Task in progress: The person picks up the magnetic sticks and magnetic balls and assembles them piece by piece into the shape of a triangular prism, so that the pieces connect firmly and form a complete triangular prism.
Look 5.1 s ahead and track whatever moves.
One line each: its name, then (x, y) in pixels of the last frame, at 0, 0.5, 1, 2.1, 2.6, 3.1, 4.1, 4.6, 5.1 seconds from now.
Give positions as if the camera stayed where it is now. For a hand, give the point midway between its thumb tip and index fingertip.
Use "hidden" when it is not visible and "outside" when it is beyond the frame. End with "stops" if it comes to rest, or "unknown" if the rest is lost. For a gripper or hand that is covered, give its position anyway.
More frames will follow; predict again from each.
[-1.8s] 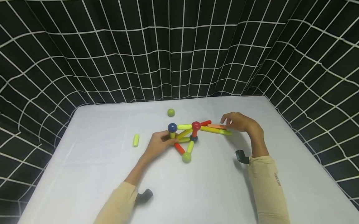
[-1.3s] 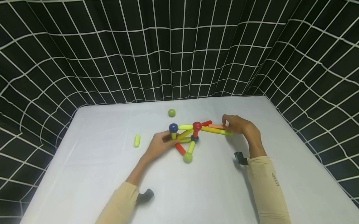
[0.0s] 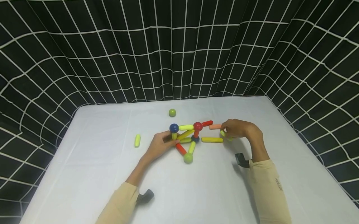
short lime-green stick: (225, 135) (190, 151) (188, 153) stops
green magnetic ball: (172, 113) (172, 113) (172, 113) (188, 116) (203, 119) (188, 147) stops
right hand: (226, 136) (194, 153) (193, 153) (189, 117) (204, 122) (190, 149) (210, 124) (211, 131) (211, 126)

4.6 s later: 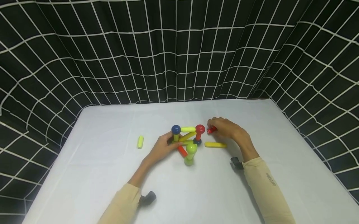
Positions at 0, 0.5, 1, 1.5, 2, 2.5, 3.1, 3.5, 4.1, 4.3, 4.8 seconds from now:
short red stick: (212, 130) (211, 124) (201, 136) (198, 139) stops
short lime-green stick: (140, 142) (140, 142) (140, 142) (140, 142) (140, 142) (140, 142) (140, 142) (152, 141) (175, 139) (179, 139) (183, 140)
left hand: (185, 140) (186, 141) (186, 140) (186, 140) (185, 140) (186, 141) (186, 140) (158, 131) (177, 138) (183, 140) (186, 139)
right hand: (215, 133) (214, 128) (205, 140) (201, 143) (200, 143) (200, 139) (199, 142) stops

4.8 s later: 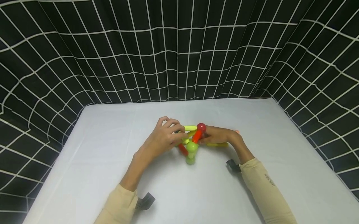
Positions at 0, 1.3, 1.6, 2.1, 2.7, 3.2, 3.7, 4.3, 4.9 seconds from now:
magnetic stick-and-ball structure: (190, 141) (185, 131) (185, 130) (184, 129) stops
short lime-green stick: (191, 155) (197, 135) (196, 136) hidden hidden (195, 136) (181, 140) (173, 133) (174, 134)
long yellow stick: (217, 144) (215, 143) (212, 145) (185, 138) (182, 135) (184, 134) hidden hidden hidden
green magnetic ball: (192, 147) (198, 127) (198, 129) (198, 129) (198, 129) (198, 129) (181, 135) (173, 126) (174, 127)
short red stick: (197, 136) (189, 121) (191, 121) (190, 121) (190, 121) (192, 120) (191, 128) (185, 126) (186, 126)
short lime-green stick: (185, 139) (186, 129) (186, 130) (185, 129) (186, 130) (185, 127) (179, 124) (179, 118) (179, 118)
long peach stick: (237, 132) (237, 132) (237, 132) (237, 132) (237, 132) (237, 132) (227, 137) (219, 141) (183, 135)
right hand: (199, 140) (223, 142) (221, 146) (196, 147) (195, 143) (202, 152) (200, 151) (231, 146) (188, 140)

